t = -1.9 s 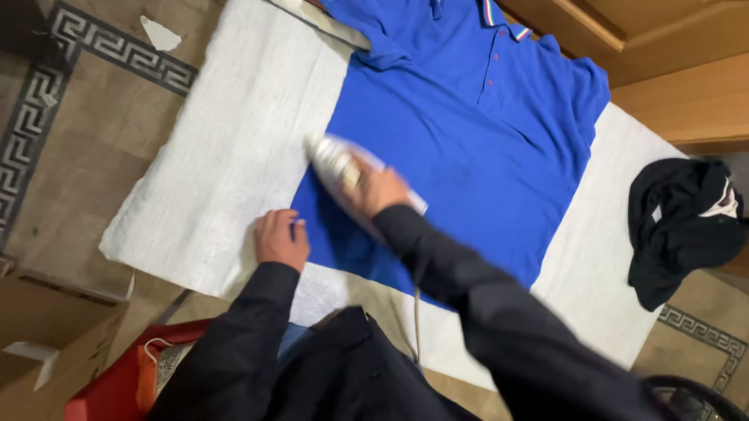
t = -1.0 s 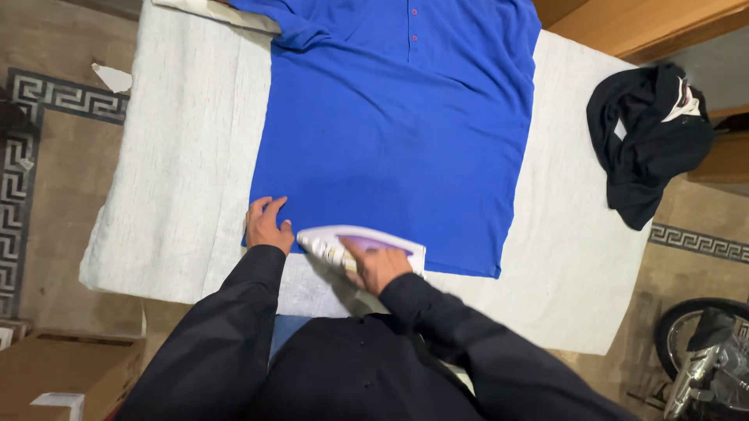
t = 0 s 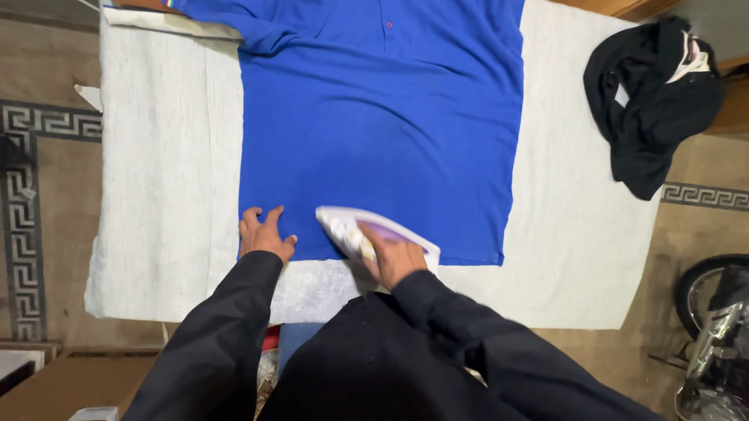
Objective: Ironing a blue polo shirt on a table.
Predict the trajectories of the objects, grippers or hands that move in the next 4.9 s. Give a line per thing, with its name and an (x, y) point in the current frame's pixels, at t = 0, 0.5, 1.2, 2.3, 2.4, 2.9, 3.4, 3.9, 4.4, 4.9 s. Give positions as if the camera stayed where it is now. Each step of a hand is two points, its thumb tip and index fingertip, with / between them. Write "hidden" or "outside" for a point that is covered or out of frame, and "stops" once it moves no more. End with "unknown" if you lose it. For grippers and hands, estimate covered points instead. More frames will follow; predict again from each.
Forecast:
white and purple steam iron: (374, 240) (359, 165) (453, 169) (515, 168) (493, 199) (449, 198) (388, 259) (332, 198) (294, 209) (384, 198)
left hand: (293, 243)/(279, 210) (300, 236)/(282, 208) (384, 235)/(389, 171) (415, 250)/(436, 188) (405, 250)/(424, 189) (383, 273)/(389, 230) (294, 215)/(265, 182) (253, 238)/(235, 240) (249, 237)/(234, 235) (269, 240)/(248, 231)
right hand: (361, 255)/(360, 221) (338, 169)/(346, 139) (451, 166)/(469, 144) (518, 158)/(538, 140) (494, 195)/(513, 175) (452, 204)/(461, 176) (383, 284)/(367, 251) (322, 205)/(324, 159) (281, 198)/(294, 168) (388, 177)/(403, 158)

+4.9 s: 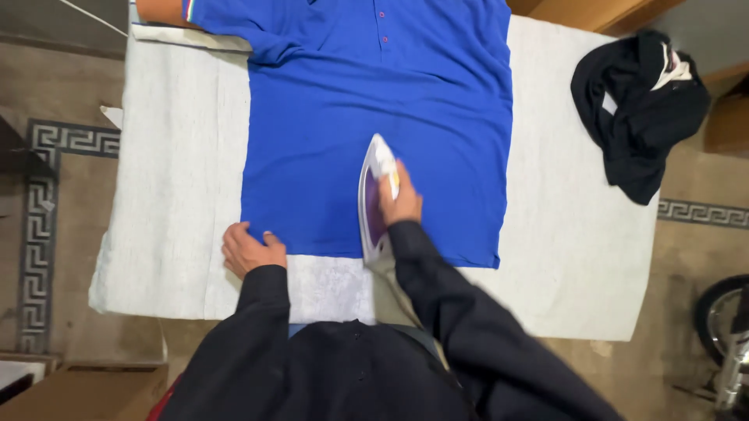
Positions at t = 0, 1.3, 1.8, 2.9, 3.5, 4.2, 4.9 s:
white and purple steam iron: (380, 196) (456, 231) (372, 234) (463, 297) (423, 246) (266, 137) (225, 171)
left hand: (270, 235)/(250, 226) (376, 268)/(379, 234) (332, 283)/(327, 243) (402, 305)/(405, 267) (319, 291)/(300, 261) (235, 245)/(216, 241) (229, 261)/(227, 259)
right hand: (383, 175)/(399, 159) (465, 218)/(475, 202) (367, 223)/(367, 195) (470, 286)/(482, 275) (421, 228)/(436, 210) (256, 121)/(268, 98) (219, 156)/(252, 136)

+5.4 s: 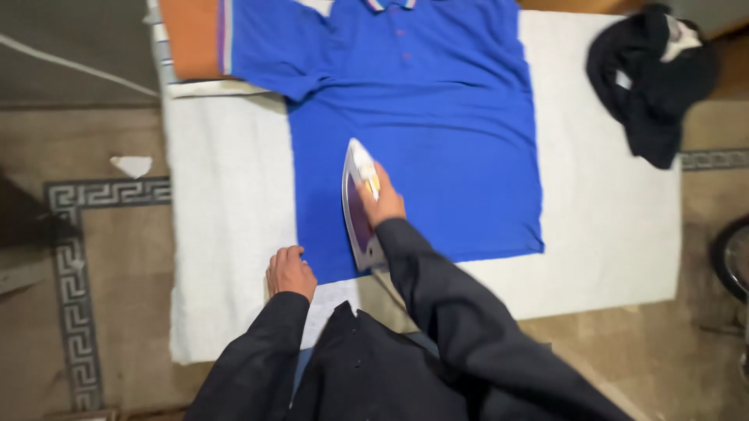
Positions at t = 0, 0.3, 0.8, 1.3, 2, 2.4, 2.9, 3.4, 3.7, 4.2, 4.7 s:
white and purple steam iron: (363, 202) (425, 255) (484, 192) (529, 248) (511, 251) (471, 219) (416, 245) (335, 175) (340, 248) (331, 207) (314, 272)
left hand: (305, 264)/(303, 251) (379, 252)/(384, 214) (399, 255)/(394, 203) (404, 267)/(388, 210) (404, 266)/(390, 209) (396, 256)/(395, 208) (323, 256)/(297, 241) (330, 290)/(314, 287) (310, 290)/(308, 292) (315, 276)/(293, 272) (280, 286)/(268, 283)
right hand: (360, 185)/(379, 163) (422, 244)/(440, 225) (479, 174)/(496, 156) (524, 238)/(540, 221) (499, 252)/(504, 223) (458, 211)/(465, 184) (404, 256)/(400, 224) (323, 162)/(322, 133) (325, 267)/(321, 231) (314, 190)/(321, 163) (288, 293)/(288, 257)

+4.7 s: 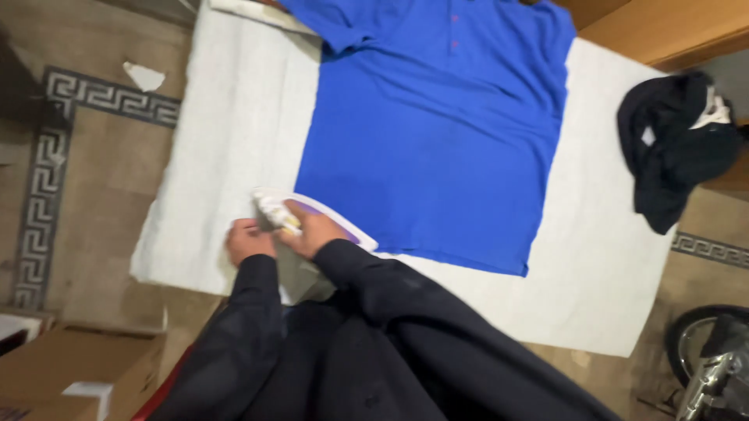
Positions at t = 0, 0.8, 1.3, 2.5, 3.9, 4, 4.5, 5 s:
white and purple steam iron: (307, 221) (435, 242) (375, 237) (512, 190) (567, 305) stops
blue polo shirt: (433, 123) (433, 123) (433, 123) (433, 123) (433, 123) (433, 123) (441, 115) (465, 103)
left hand: (266, 232)/(255, 226) (313, 224)/(299, 222) (303, 226)/(303, 220) (439, 223)/(441, 202) (442, 287)/(441, 273) (436, 275)/(435, 261) (432, 186)/(435, 168) (448, 171)/(463, 135)
right hand: (274, 235)/(284, 202) (431, 255)/(430, 220) (357, 256)/(351, 223) (525, 189)/(544, 168) (554, 284)/(587, 267) (536, 262)/(554, 247) (531, 180)/(542, 186) (564, 190)/(551, 188)

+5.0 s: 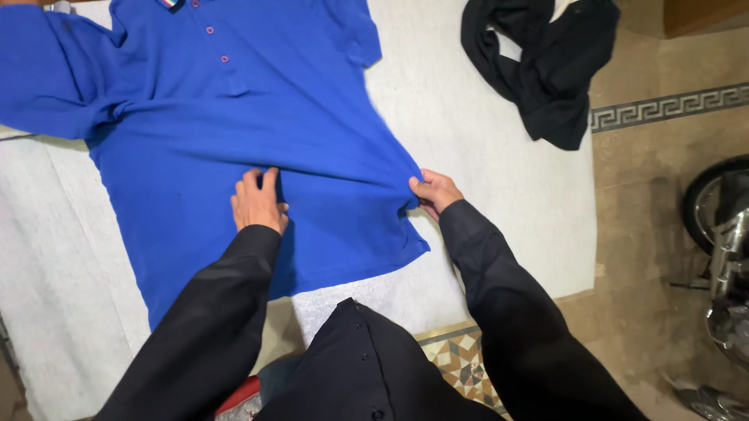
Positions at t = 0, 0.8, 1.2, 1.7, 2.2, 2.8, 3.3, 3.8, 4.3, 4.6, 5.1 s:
blue polo shirt: (252, 140) (289, 192) (288, 214) (289, 199) (290, 200) (280, 206) (282, 203) (275, 205) (283, 199) (275, 201) (294, 210)
left hand: (283, 211)/(277, 170) (292, 290)/(298, 283) (284, 321)/(282, 314) (188, 248)/(158, 240) (168, 263)/(151, 247) (158, 317)/(137, 309) (146, 345)/(131, 329) (242, 324)/(248, 302) (231, 348)/(236, 316) (209, 354)/(218, 333) (304, 343)/(301, 321)
right hand: (410, 179)/(402, 180) (438, 255)/(449, 253) (424, 298)/(434, 279) (347, 305)/(344, 283) (352, 303)/(349, 279) (359, 315)/(358, 295) (373, 289)/(383, 280) (417, 263)/(435, 262) (438, 269)/(449, 270) (438, 282)/(447, 277) (373, 313)/(382, 305)

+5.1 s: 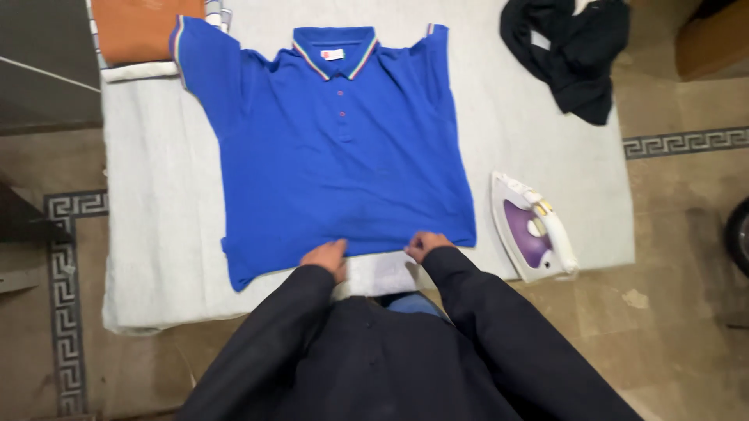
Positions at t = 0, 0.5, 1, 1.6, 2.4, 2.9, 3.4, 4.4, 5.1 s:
white and purple steam iron: (530, 229) (490, 228) (448, 236) (276, 243) (293, 235) (228, 196) (229, 215) (229, 212) (407, 208)
blue polo shirt: (343, 154) (323, 156) stops
left hand: (344, 264)/(342, 246) (442, 264)/(440, 246) (372, 268)/(359, 259) (265, 290)/(262, 293) (215, 273)/(203, 275) (230, 299)/(224, 297) (224, 308)/(221, 304) (217, 251)/(208, 234) (207, 255)/(212, 235)
right hand: (406, 250)/(414, 247) (506, 225)/(524, 216) (464, 237)/(478, 222) (248, 265)/(254, 237) (264, 234)/(280, 230) (202, 168)/(207, 182) (194, 188)/(202, 205) (189, 195)/(212, 202) (385, 195)/(405, 185)

